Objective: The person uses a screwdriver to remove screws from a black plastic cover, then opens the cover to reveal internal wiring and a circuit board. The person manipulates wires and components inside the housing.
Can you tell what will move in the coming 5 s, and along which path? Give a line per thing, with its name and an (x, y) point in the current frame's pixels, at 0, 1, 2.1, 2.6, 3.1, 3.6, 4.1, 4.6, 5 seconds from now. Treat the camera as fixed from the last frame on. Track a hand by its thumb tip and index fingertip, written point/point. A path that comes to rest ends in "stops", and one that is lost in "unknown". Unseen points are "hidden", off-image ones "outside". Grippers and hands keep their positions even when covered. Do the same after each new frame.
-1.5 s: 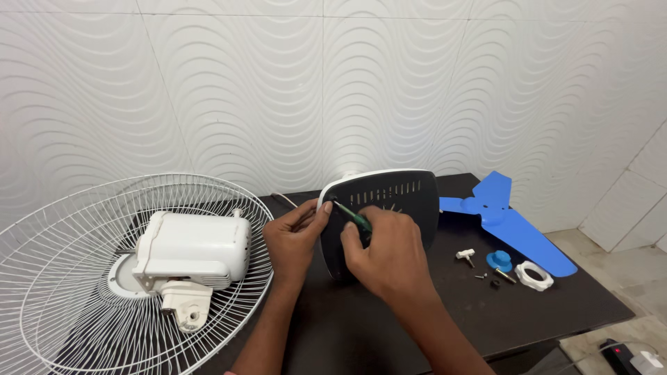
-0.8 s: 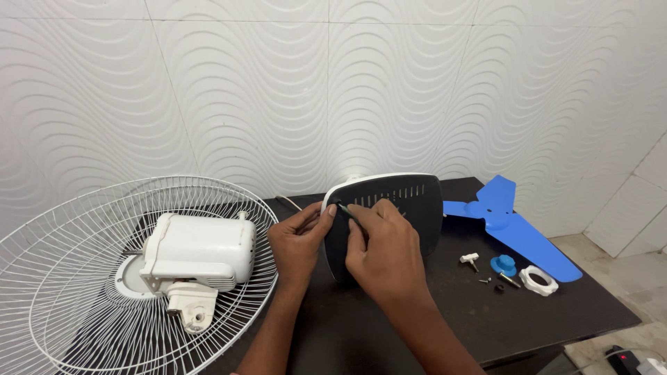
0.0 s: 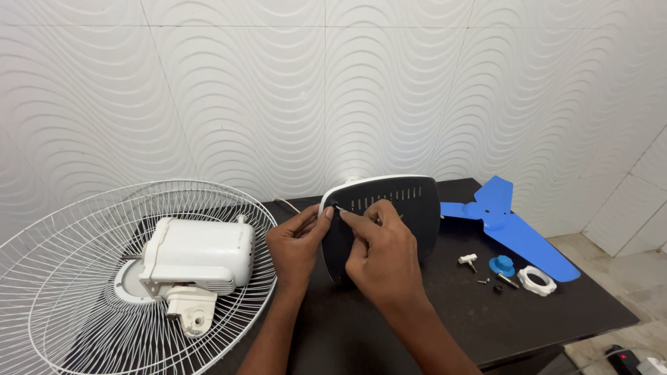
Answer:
right hand: (358, 233)/(343, 208) (357, 228)/(350, 215) (362, 230)/(351, 210) (361, 219)/(358, 198) (354, 218)/(350, 211) (348, 235)/(341, 225) (360, 213)/(360, 247) (348, 229)/(347, 211) (355, 211)/(365, 242)

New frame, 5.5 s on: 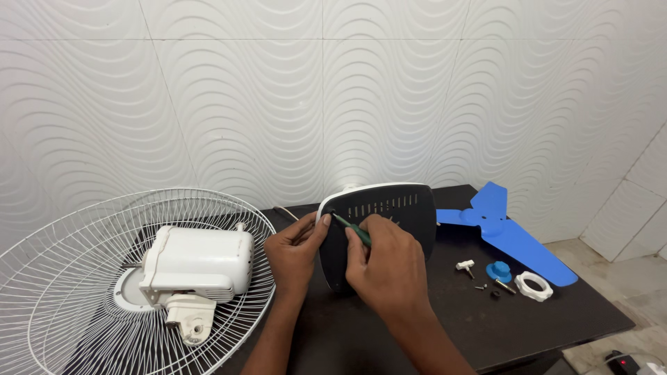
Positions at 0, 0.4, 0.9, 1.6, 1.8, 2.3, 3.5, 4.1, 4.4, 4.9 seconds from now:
green-handled screwdriver: (355, 230) (357, 230) (355, 230) (356, 229) (356, 230) (355, 231) (363, 247) (351, 239) (350, 236) (349, 230)
right hand: (351, 233)/(365, 242) (351, 230)/(364, 240) (353, 234)/(360, 230) (356, 225)/(366, 243) (357, 235)/(362, 232) (353, 225)/(355, 240) (364, 250)/(362, 237) (345, 232)/(344, 222) (340, 224)/(339, 220) (339, 218)/(338, 224)

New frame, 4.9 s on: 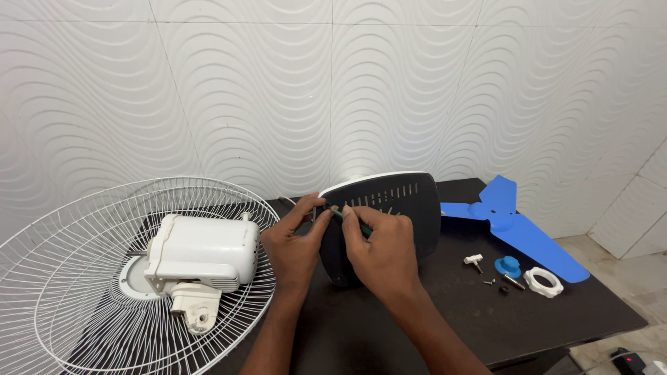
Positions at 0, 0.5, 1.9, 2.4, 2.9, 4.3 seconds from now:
green-handled screwdriver: (355, 222) (356, 219) (349, 233) (349, 217) (346, 219) (338, 228)
right hand: (346, 209)/(344, 216) (346, 210)/(345, 209) (347, 225)/(344, 231) (343, 203)/(347, 229) (342, 206)/(353, 237) (329, 229)/(343, 241)

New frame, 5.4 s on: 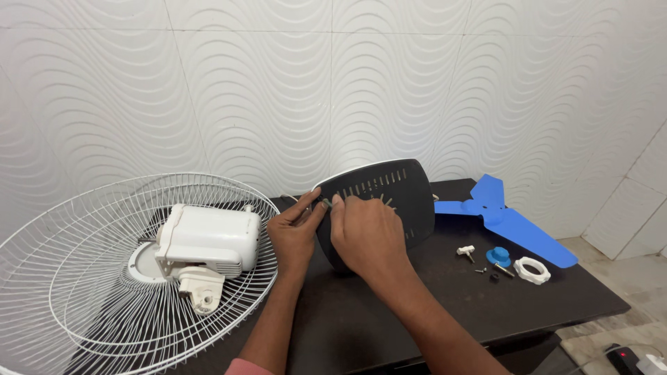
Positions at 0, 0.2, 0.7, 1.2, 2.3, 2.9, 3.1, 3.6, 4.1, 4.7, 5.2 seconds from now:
right hand: (335, 200)/(348, 224) (330, 206)/(345, 222) (336, 214)/(342, 206) (331, 210)/(326, 203) (343, 220)/(337, 218) (338, 215)/(335, 204) (337, 216)/(334, 204) (333, 209)/(337, 222) (330, 209)/(336, 219) (332, 206)/(344, 228) (333, 228)/(333, 216)

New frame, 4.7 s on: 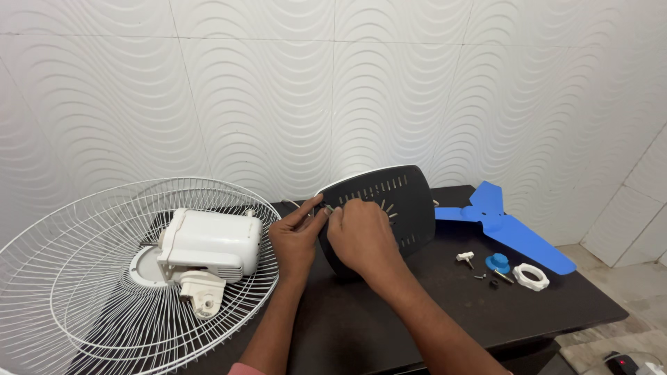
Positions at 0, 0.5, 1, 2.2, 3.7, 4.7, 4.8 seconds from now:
green-handled screwdriver: (340, 217) (338, 217) (339, 221) (336, 219) (454, 235) (416, 230) (397, 226)
left hand: (326, 211)/(317, 194) (324, 211)/(318, 194) (325, 211)/(318, 193) (326, 210)/(317, 193) (315, 214)/(305, 184) (325, 210)/(307, 198) (329, 210)/(311, 197)
right hand: (334, 209)/(345, 231) (334, 231)/(334, 220) (338, 211)/(328, 217) (329, 226)/(336, 228) (452, 229)/(436, 235) (400, 227)/(408, 246) (397, 224)/(388, 232)

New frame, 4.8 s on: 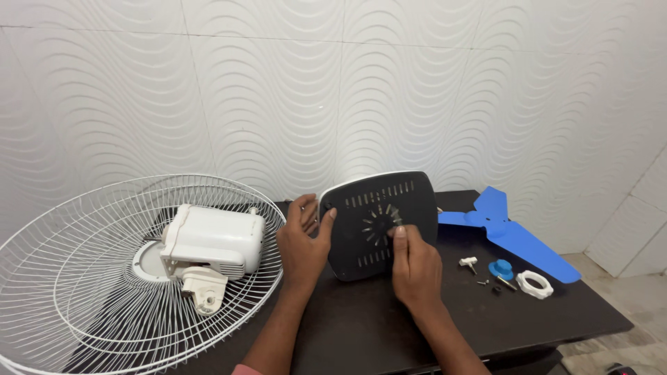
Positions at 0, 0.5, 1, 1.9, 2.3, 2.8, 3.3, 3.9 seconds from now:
green-handled screwdriver: (401, 229) (355, 222) (350, 219) (342, 223) (344, 220) (344, 219) (344, 219) (358, 222)
right hand: (401, 227)/(391, 235) (350, 223)/(352, 218) (344, 222)/(350, 220) (338, 222)/(345, 225) (339, 215)/(352, 241) (336, 220)/(345, 223) (340, 217)/(348, 226) (347, 210)/(343, 213)

